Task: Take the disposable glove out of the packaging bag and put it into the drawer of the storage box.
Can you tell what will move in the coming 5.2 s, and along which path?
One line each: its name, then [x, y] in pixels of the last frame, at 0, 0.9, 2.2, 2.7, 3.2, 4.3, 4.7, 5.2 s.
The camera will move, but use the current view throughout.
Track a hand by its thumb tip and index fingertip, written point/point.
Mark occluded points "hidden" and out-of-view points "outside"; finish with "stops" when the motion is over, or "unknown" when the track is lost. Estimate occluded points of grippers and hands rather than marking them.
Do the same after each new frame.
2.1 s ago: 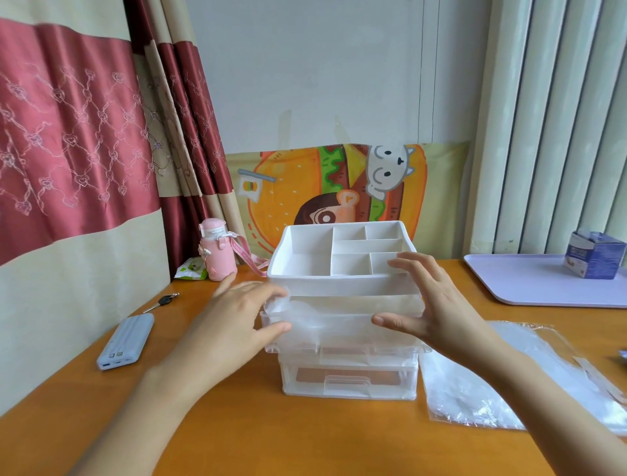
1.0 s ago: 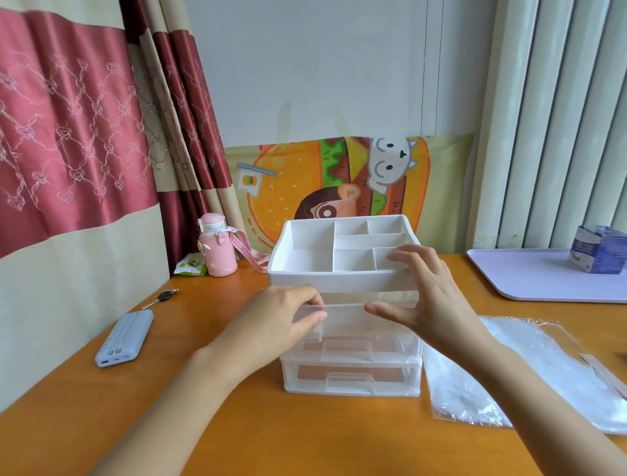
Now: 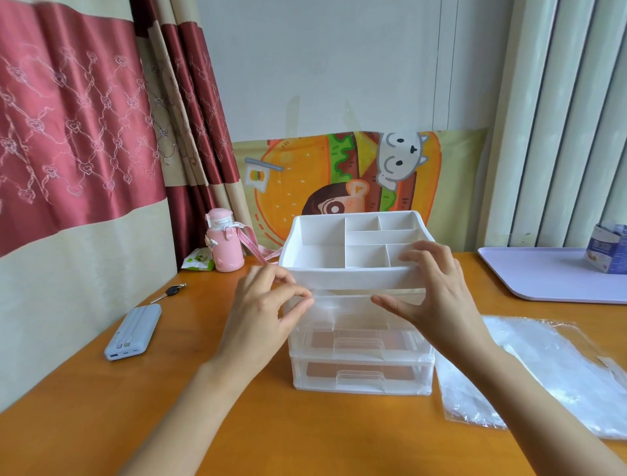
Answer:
clear plastic drawer: [357, 308] [356, 308] [353, 290] stops
clear plastic drawer: [361, 343] [361, 343] [361, 343] [361, 343] [351, 330] [357, 366] [353, 364] [353, 364]
left hand: [310, 297]/[307, 293] [325, 295]/[307, 294] [371, 358]/[375, 334] [356, 342]/[351, 338] [361, 315]/[363, 322] [377, 388]/[379, 395] [559, 441]/[558, 425] [576, 398]/[533, 358]
right hand: [374, 298]/[400, 258] [372, 298]/[399, 262] [417, 307]/[417, 260] [411, 301]/[411, 258] [401, 293]/[404, 251] [406, 285]/[406, 237] [595, 328]/[593, 339] outside/[610, 372]

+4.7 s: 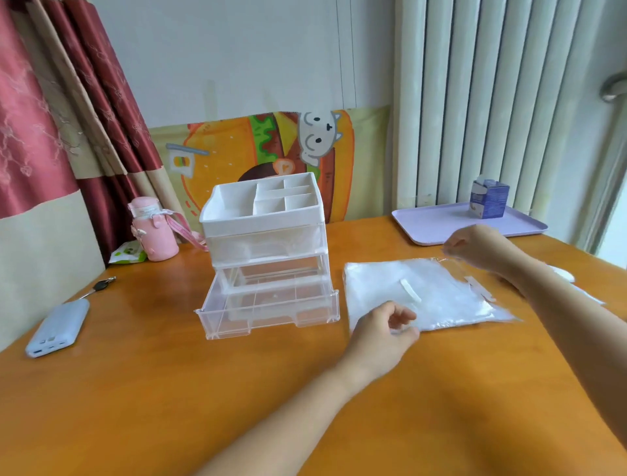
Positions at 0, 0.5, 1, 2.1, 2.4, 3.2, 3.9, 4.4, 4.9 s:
clear disposable glove: hidden hidden [477, 284] [474, 283] [405, 289] [282, 289] [254, 291] [267, 290] [276, 288]
left hand: [416, 327]/[417, 318] [444, 305]/[420, 284] [436, 303]/[414, 285] [454, 257]/[447, 260] [404, 244]/[398, 252] [234, 267]/[234, 272] [216, 264]/[218, 254] [265, 290]/[254, 283] [277, 303]/[256, 288]
right hand: [448, 250]/[446, 258] [480, 290]/[470, 285] [480, 264]/[481, 266] [485, 246]/[477, 227] [432, 286]/[423, 288] [319, 242]/[317, 235] [272, 304]/[269, 272] [262, 304]/[278, 278] [303, 273]/[299, 282]

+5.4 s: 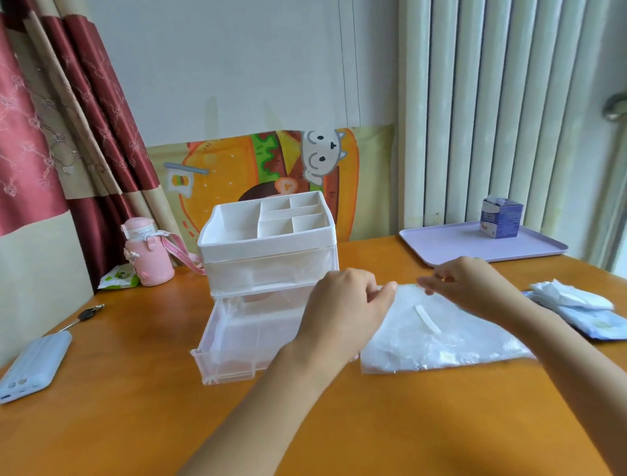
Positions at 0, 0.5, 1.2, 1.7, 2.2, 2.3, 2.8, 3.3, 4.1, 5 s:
clear disposable glove: hidden hidden [513, 285] [488, 266] [459, 311] [448, 322] [394, 321] [311, 283] [273, 322] [271, 327]
left hand: [395, 278]/[368, 309] [478, 335]/[453, 314] [463, 341]/[432, 318] [425, 241]/[476, 287] [389, 235]/[435, 299] [416, 244]/[423, 307] [386, 282]/[390, 275] [268, 257]/[277, 250] [243, 315]/[236, 314] [248, 324]/[261, 331]
right hand: [417, 279]/[432, 299] [527, 317]/[500, 295] [525, 259]/[525, 261] [513, 250]/[511, 251] [479, 286]/[478, 289] [469, 286]/[466, 289] [453, 308]/[413, 270] [363, 259]/[350, 267] [296, 307]/[273, 307] [273, 324]/[256, 306]

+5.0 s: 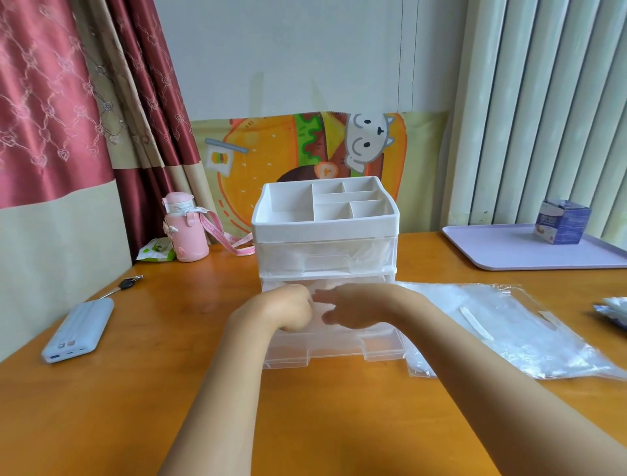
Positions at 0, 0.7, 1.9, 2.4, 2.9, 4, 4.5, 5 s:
clear disposable glove: hidden hidden hidden hidden [582, 343] [623, 309] [499, 320] [360, 295]
left hand: [297, 311]/[307, 319] [305, 306]/[311, 293] [533, 322]/[512, 335] [529, 351]/[496, 322] [524, 355]/[493, 326] [527, 258]/[534, 262] [470, 235]/[479, 243] [304, 265]/[296, 275]
right hand: [325, 314]/[304, 292] [329, 325]/[306, 310] [535, 292]/[552, 310] [553, 332]/[556, 333] [559, 316]/[561, 320] outside/[568, 256] [495, 337]/[467, 336] [408, 256]/[421, 264]

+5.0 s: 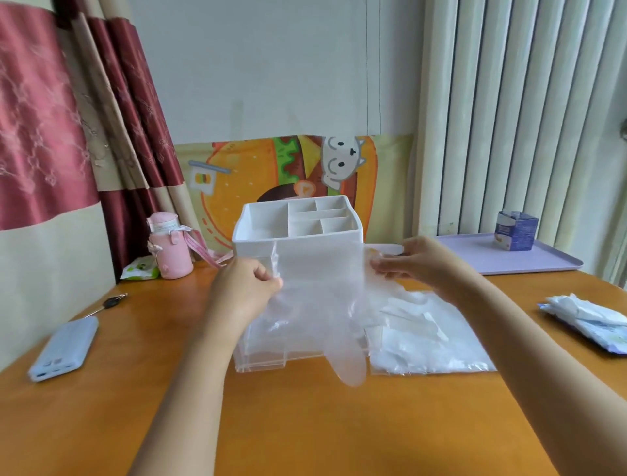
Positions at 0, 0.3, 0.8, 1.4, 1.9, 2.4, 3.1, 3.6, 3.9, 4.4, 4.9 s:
clear disposable glove: [323, 299] [306, 315] [297, 327] [304, 330] [303, 319] [304, 322] [310, 320] [280, 321] stops
left hand: [279, 276]/[272, 286] [254, 304]/[244, 306] [234, 304]/[240, 295] [287, 309]/[283, 312] [292, 320]/[283, 307] [288, 332]/[293, 305] [296, 330]/[301, 295] [408, 262]/[386, 297] [491, 317]/[471, 330] [469, 343]/[440, 318] [458, 334]/[439, 319]
right hand: [368, 265]/[379, 272] [333, 280]/[357, 281] [325, 294]/[315, 303] [302, 324]/[295, 302] [309, 313]/[313, 314] [313, 327]/[302, 302] [331, 303]/[330, 305] [471, 274]/[480, 296] [509, 309]/[518, 326] [516, 341]/[517, 327] [512, 320]/[518, 322]

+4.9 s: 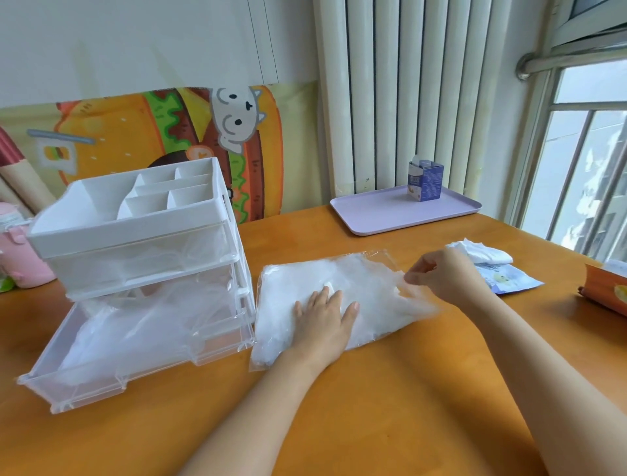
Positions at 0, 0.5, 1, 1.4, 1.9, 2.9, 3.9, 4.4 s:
clear disposable glove: [404, 296] [401, 249] [385, 268] [309, 313] [195, 353] [130, 334] [163, 319] [178, 315]
left hand: [354, 301]/[340, 286] [357, 274]/[356, 274] [350, 247]/[355, 248] [303, 247]/[294, 269] [155, 237]/[144, 282] [87, 301]/[77, 309] [164, 329]/[160, 322] [178, 328]/[172, 303]
right hand: [405, 276]/[410, 279] [414, 220]/[409, 221] [411, 225]/[392, 229] [353, 229]/[352, 207] [249, 332]/[257, 347] [152, 317]/[159, 327] [160, 309]/[169, 277] [181, 286]/[191, 290]

